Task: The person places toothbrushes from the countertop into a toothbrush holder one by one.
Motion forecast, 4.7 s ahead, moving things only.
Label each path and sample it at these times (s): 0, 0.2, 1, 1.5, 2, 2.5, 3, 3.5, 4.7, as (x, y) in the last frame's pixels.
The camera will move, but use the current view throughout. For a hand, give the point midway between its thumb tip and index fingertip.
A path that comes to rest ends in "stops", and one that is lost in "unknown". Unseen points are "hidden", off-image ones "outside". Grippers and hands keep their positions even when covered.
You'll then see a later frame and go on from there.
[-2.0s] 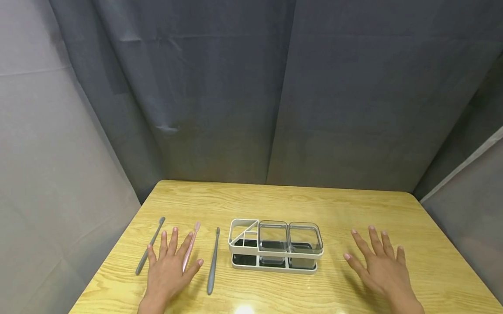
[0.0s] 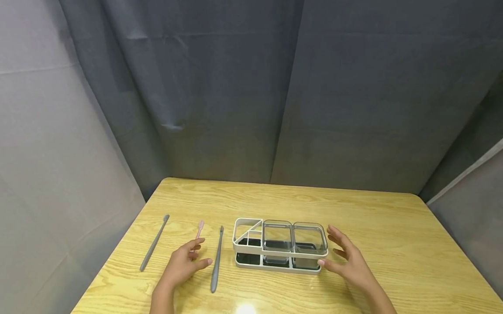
gray toothbrush: (218, 258) (218, 258) (218, 258) (218, 258) (218, 258) (212, 255) (210, 255) (215, 252) (232, 235)
left hand: (218, 246) (220, 248) (222, 246) (224, 246) (227, 249) (223, 247) (220, 246) (224, 242) (238, 223)
right hand: (329, 239) (327, 238) (318, 235) stops

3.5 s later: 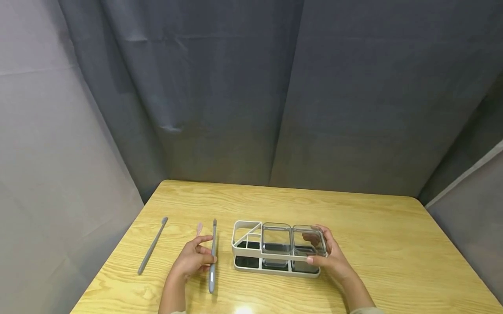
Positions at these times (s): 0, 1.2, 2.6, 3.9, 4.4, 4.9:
gray toothbrush: (214, 255) (231, 238) (244, 231) (250, 235) stops
left hand: (223, 244) (237, 225) (249, 222) (250, 234) (242, 239) (229, 240)

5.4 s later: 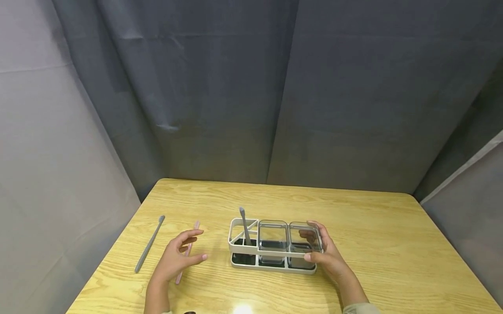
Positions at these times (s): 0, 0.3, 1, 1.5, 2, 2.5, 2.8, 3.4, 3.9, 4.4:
pink toothbrush: (188, 252) (188, 252) (188, 252) (188, 252) (189, 252) (187, 253) (186, 256) (197, 256) (209, 248) (214, 243)
left hand: (213, 240) (205, 240) (196, 243) (197, 244) (199, 248) (197, 248) (196, 250) (207, 250) (218, 243) (223, 238)

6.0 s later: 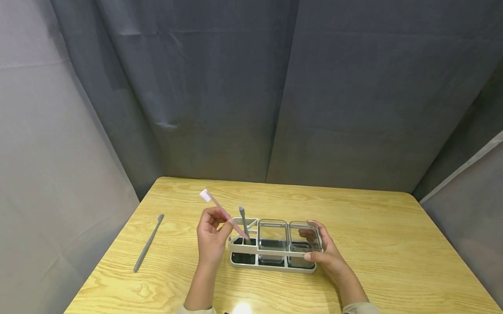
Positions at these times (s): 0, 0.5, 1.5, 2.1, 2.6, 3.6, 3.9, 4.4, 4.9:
pink toothbrush: (226, 215) (235, 223) (246, 234) (246, 236) (245, 241) stops
left hand: (238, 216) (244, 220) (253, 227) (252, 228) (237, 235) (200, 237) (191, 237) (176, 232) (167, 231)

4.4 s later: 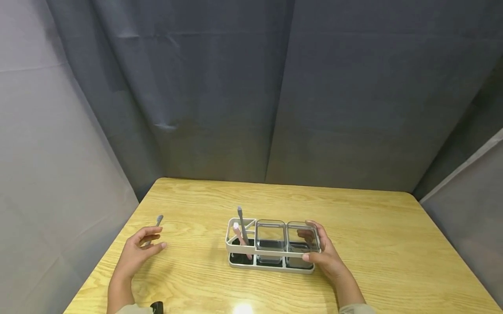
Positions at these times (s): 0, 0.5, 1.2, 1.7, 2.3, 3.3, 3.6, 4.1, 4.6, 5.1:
gray toothbrush: (149, 242) (149, 242) (149, 242) (147, 243) (148, 243) (151, 236) (153, 235) (161, 233) (173, 230) (188, 224)
left hand: (174, 233) (165, 232) (161, 236) (159, 241) (158, 244) (161, 235) (166, 234) (173, 231) (186, 228) (202, 224)

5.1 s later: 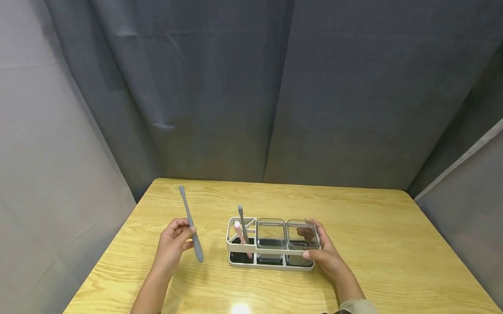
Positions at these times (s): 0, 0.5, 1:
gray toothbrush: (191, 223) (203, 222) (214, 220)
left hand: (203, 224) (215, 221) (226, 220)

